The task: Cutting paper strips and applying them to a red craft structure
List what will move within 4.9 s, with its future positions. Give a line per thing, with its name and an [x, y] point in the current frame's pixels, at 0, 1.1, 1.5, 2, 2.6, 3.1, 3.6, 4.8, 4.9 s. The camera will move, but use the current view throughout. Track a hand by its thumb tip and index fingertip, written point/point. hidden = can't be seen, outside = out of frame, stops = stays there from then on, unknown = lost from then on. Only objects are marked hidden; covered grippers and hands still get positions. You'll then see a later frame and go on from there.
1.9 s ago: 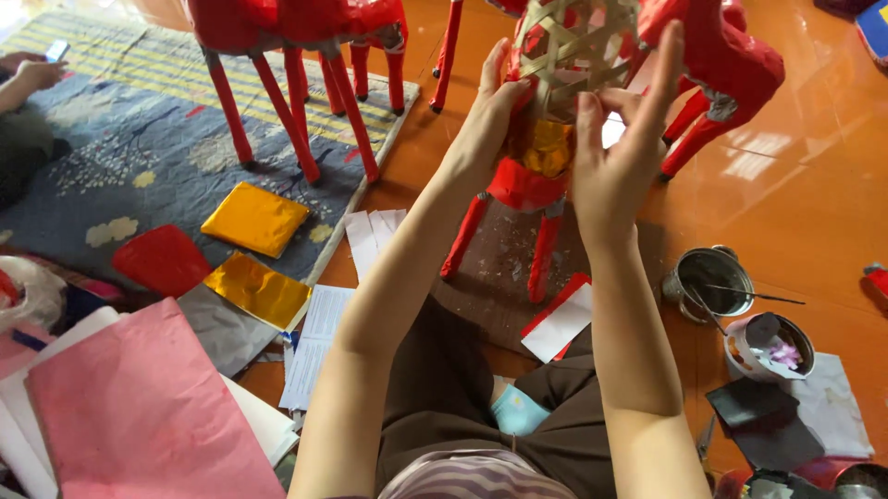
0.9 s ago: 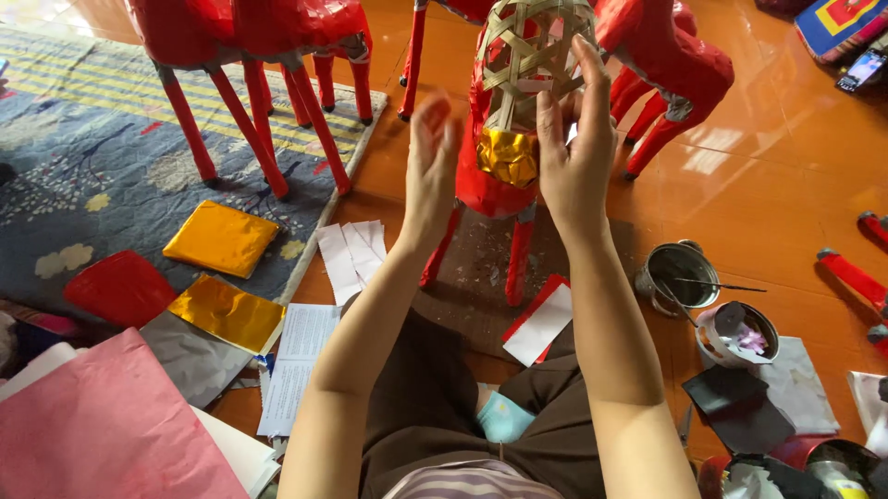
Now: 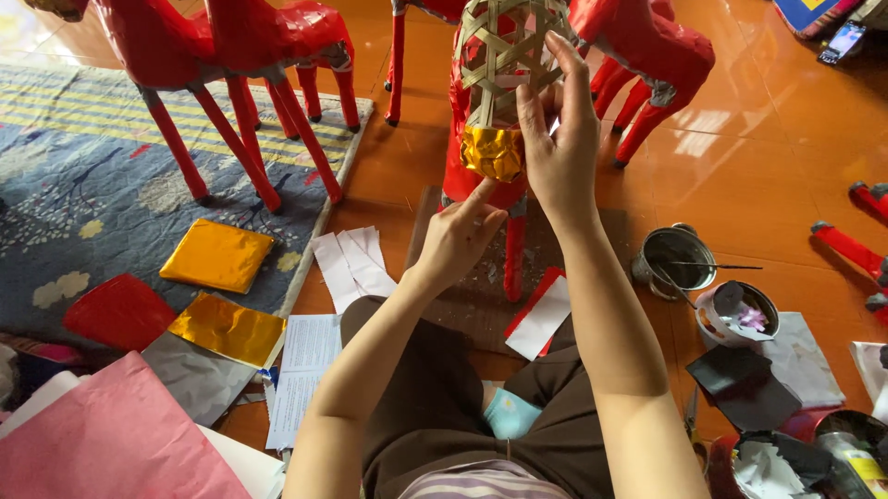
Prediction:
left hand: [502, 216]/[493, 177] [513, 183]/[519, 180] [512, 185]/[512, 209] [517, 189]/[509, 174] [498, 207]/[485, 184] [485, 188]/[478, 168] [515, 186]/[487, 200] [471, 175]/[469, 179] [470, 175]/[467, 182]

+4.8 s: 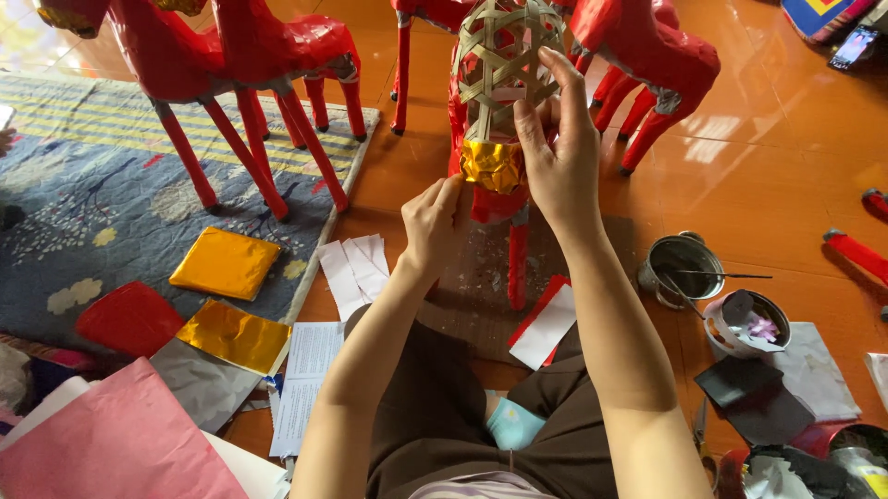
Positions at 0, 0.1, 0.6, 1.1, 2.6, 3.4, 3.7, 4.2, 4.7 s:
red paper horse with woven bamboo head: [493, 139] [492, 140] [494, 139] [494, 139] [488, 155] [486, 175] [474, 186] stops
thin glue brush: [684, 295] [684, 295] [684, 295] [684, 295] [684, 295] [684, 295] [695, 274] [666, 268] [674, 269]
left hand: [468, 184]/[466, 188] [467, 184]/[463, 190] [450, 209]/[457, 213] [396, 296]/[399, 292] [455, 296]/[448, 285] [478, 314]/[465, 310] [502, 341]/[492, 338] [543, 346]/[523, 329] [525, 337]/[522, 337]
right hand: [522, 104]/[544, 56] [528, 101]/[546, 57] [564, 123]/[589, 84] [476, 241]/[473, 239] [556, 174]/[561, 159] [571, 228]/[582, 204] [686, 292]/[699, 286] [651, 305]/[658, 298] [676, 301]/[669, 293]

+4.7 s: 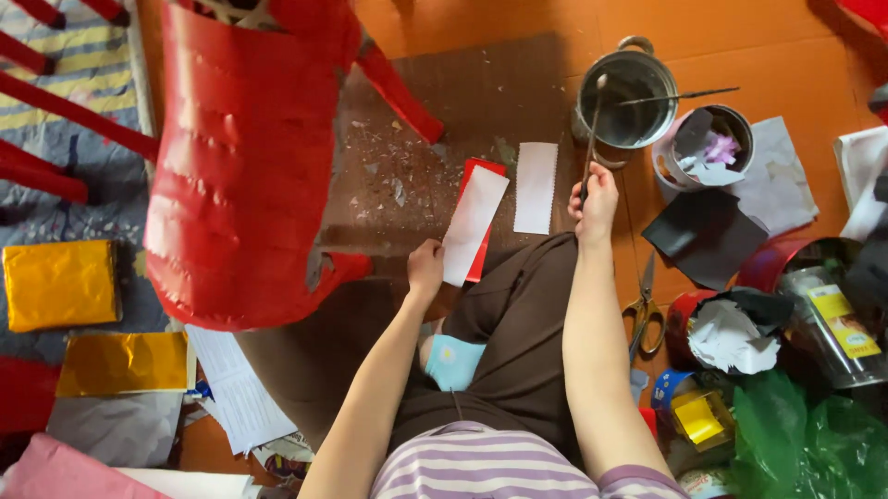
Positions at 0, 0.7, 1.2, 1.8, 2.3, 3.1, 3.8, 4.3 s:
thin glue brush: [592, 136] [444, 232] [392, 230] [418, 306] [398, 243] [407, 233] [513, 187] [516, 143]
red paper strip with white back: [475, 225] [435, 211] [452, 242] [433, 226] [429, 228] [425, 231] [410, 223] [411, 256]
left hand: [443, 249]/[441, 248] [405, 248]/[406, 246] [412, 254]/[420, 259] [397, 261]/[401, 260] [406, 265]/[409, 264] [409, 270]/[409, 270] [391, 291]/[401, 277] [392, 315]/[396, 309]
right hand: [600, 171]/[592, 161] [465, 243]/[459, 231] [409, 254]/[399, 238] [447, 342]/[442, 323] [434, 286]/[428, 255] [444, 264]/[432, 243] [510, 194]/[519, 178] [358, 257]/[350, 231]

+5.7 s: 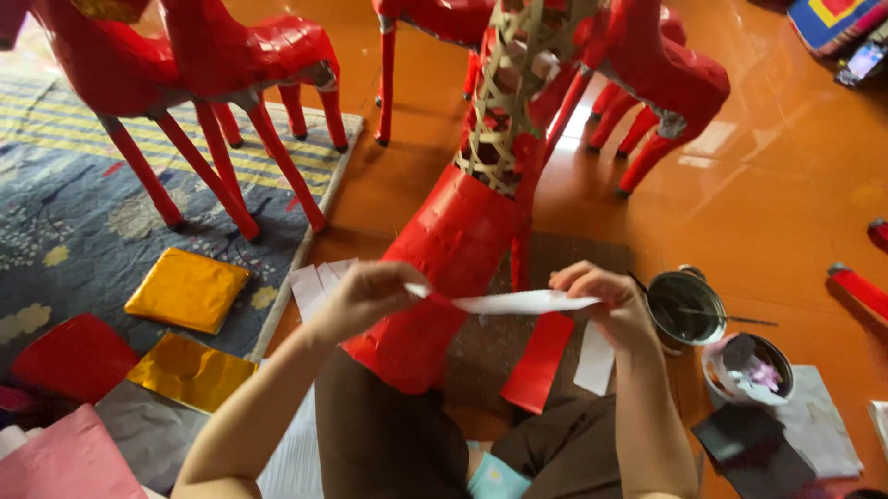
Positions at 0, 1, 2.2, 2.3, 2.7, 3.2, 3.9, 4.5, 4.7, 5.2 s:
red paper strip with white back: [506, 301] [487, 195] [493, 186] [490, 183] [484, 182] hidden hidden hidden hidden hidden
stack of red and white paper strips: [538, 360] [538, 360] [538, 360] [538, 360] [538, 360] [538, 360] [531, 340] [529, 332] [518, 353] [532, 359]
left hand: [420, 297]/[428, 290] [467, 143]/[468, 154] [448, 131]/[468, 135] [448, 132]/[468, 142] [435, 146]/[441, 141] [498, 378]/[509, 369] [480, 384]/[482, 377] [489, 381]/[481, 363] [510, 382]/[494, 349] [507, 390]/[502, 365]
right hand: [562, 309]/[566, 302] [538, 186]/[537, 201] [551, 221]/[551, 195] [532, 212]/[544, 185] [522, 220]/[534, 190] [543, 353]/[546, 350] [523, 362]/[532, 347] [522, 355]/[525, 350] [529, 359]/[528, 343] [594, 358]/[615, 359]

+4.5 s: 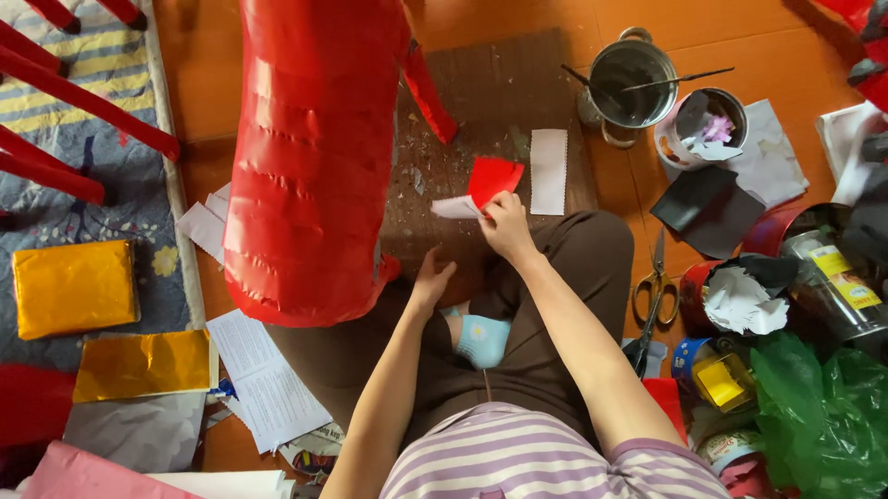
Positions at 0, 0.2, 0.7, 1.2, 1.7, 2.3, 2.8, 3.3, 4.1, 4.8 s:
thin glue brush: [586, 83] [586, 83] [586, 83] [586, 83] [586, 83] [586, 83] [606, 96] [624, 108] [603, 105] [462, 211]
stack of red and white paper strips: [481, 191] [476, 224] [496, 217] [498, 217] [485, 214] [483, 195] stops
short red paper strip with white back: [548, 172] [548, 172] [558, 178] [559, 172] [474, 215] [471, 231] [461, 236] [446, 210] [434, 214] [437, 213]
left hand: [457, 261]/[442, 244] [477, 260]/[450, 229] [478, 259]/[465, 235] [482, 253]/[476, 242] [475, 258]/[465, 231] [448, 244]/[451, 240] [441, 236]/[434, 222] [435, 234]/[430, 219] [429, 231]/[417, 228] [438, 230]/[432, 222]
right hand: [482, 221]/[483, 214] [489, 229]/[483, 211] [557, 189]/[578, 180] [566, 192]/[580, 183] [515, 229]/[496, 223] [623, 93]/[636, 81] [591, 98]/[587, 98] [614, 151]/[620, 132] [597, 149]/[585, 145] [494, 232]/[484, 220]

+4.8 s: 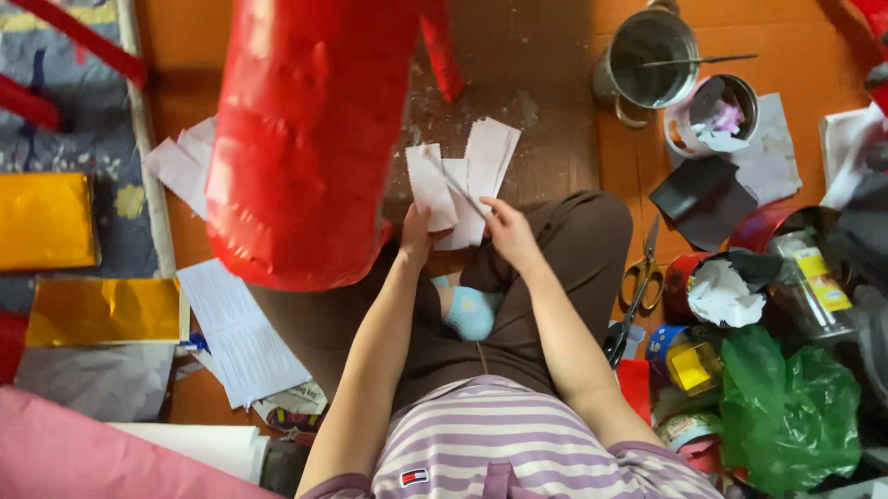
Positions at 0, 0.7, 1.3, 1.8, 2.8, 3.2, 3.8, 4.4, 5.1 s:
red paper horse with woven bamboo head: [316, 111] [316, 111] [316, 111] [316, 111] [316, 111] [316, 111] [316, 111] [316, 111] outside
thin glue brush: [459, 189] [463, 215] [470, 251] [447, 180] [637, 92] stops
short red paper strip with white back: [430, 186] [450, 210] [443, 193] [433, 188] [443, 197] [455, 210] [414, 240] outside outside
left hand: [428, 204]/[422, 194] [430, 201]/[420, 203] [444, 213]/[423, 205] [429, 203]/[424, 204] [459, 224]/[444, 199] [436, 217]/[436, 210] [368, 257]/[371, 244] outside outside
right hand: [489, 214]/[479, 200] [482, 245]/[471, 232] [498, 283]/[486, 267] [472, 214]/[457, 193] [613, 129]/[625, 96] [471, 233]/[475, 239] [455, 225]/[454, 224] outside outside

